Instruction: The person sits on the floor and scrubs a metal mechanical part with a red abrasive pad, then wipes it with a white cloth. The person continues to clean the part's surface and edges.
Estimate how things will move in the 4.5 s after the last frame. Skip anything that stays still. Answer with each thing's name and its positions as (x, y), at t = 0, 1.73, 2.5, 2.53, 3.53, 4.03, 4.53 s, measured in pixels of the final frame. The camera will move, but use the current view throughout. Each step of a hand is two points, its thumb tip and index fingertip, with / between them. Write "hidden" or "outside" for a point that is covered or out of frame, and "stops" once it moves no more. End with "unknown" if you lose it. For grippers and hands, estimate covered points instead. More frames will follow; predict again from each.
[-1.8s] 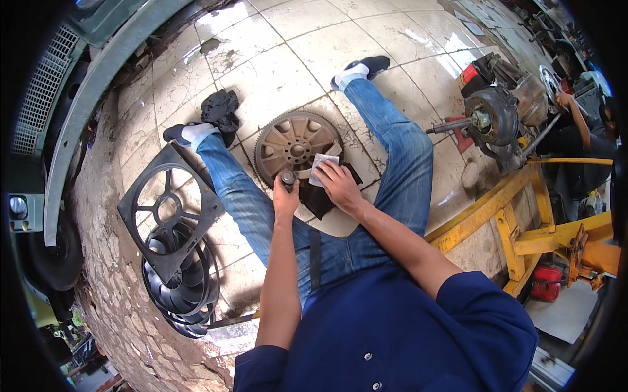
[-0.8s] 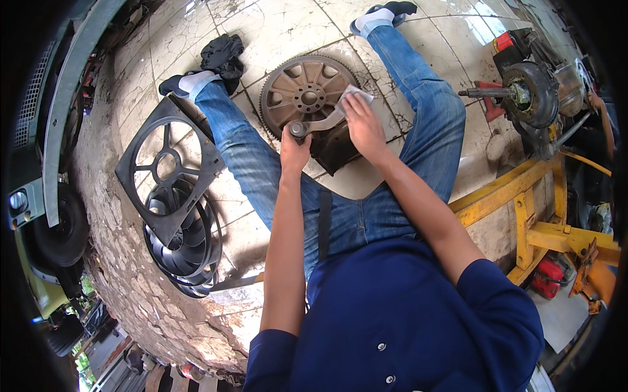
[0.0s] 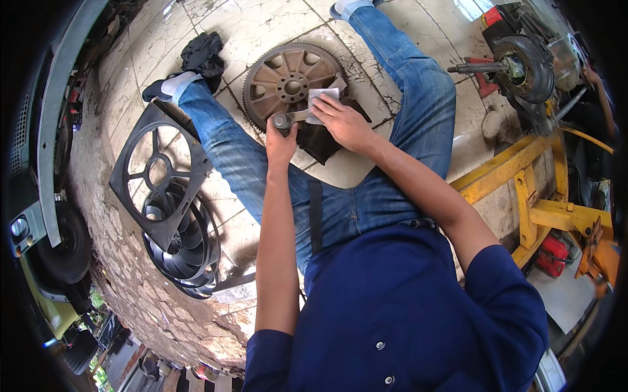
grey-white abrasive sheet: (322, 103) (298, 117) (325, 97) (326, 97) (332, 90) stops
right hand: (328, 122)/(314, 108) (309, 122)/(306, 119) (326, 112)/(318, 107) (325, 114)/(317, 109) (335, 109)/(322, 97) (332, 112)/(320, 101) (328, 113)/(318, 100)

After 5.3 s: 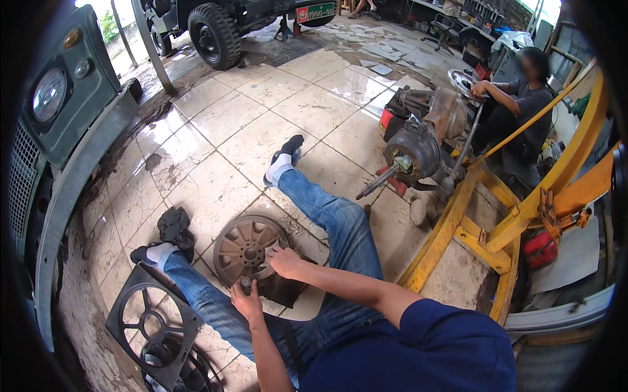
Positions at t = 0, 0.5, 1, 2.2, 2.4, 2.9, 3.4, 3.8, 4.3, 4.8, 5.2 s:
grey-white abrasive sheet: (273, 253) (273, 252) (273, 252) (272, 253) (272, 253) (270, 255) (267, 261) (273, 246) (264, 265) stops

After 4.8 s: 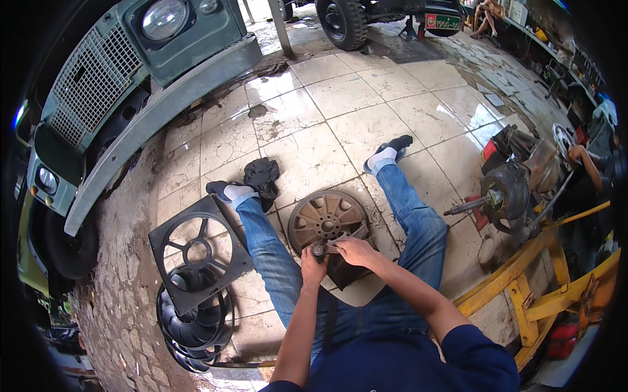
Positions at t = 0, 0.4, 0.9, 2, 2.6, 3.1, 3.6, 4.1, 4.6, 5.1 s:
grey-white abrasive sheet: (336, 244) (337, 244) (329, 243) (333, 246) (330, 246) (333, 248) (334, 247) (349, 235) (342, 241) (334, 246)

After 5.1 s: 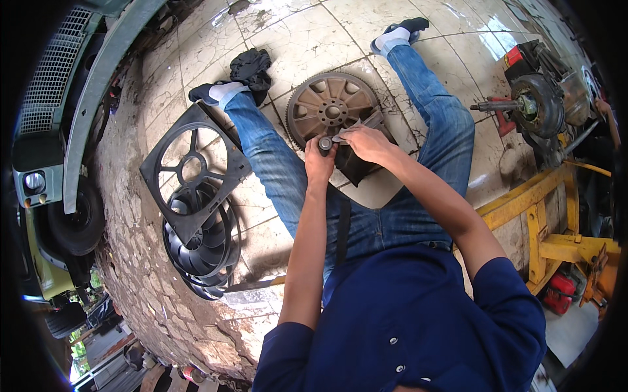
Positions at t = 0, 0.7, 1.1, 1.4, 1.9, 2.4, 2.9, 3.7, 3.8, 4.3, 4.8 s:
grey-white abrasive sheet: (342, 135) (351, 128) (349, 128) (351, 135) (358, 134) (360, 135) (365, 131) (360, 134) (367, 129) (364, 132) (360, 137)
left hand: (336, 146)/(322, 133) (337, 144)/(325, 133) (337, 144)/(323, 135) (339, 146)/(327, 136) (344, 158)/(330, 137) (331, 141)/(321, 135) (315, 150)/(321, 142) (316, 154)/(324, 146) stops
right hand: (352, 141)/(346, 136) (355, 138)/(347, 131) (352, 139)/(345, 134) (357, 142)/(350, 139) (363, 148)/(354, 141) stops

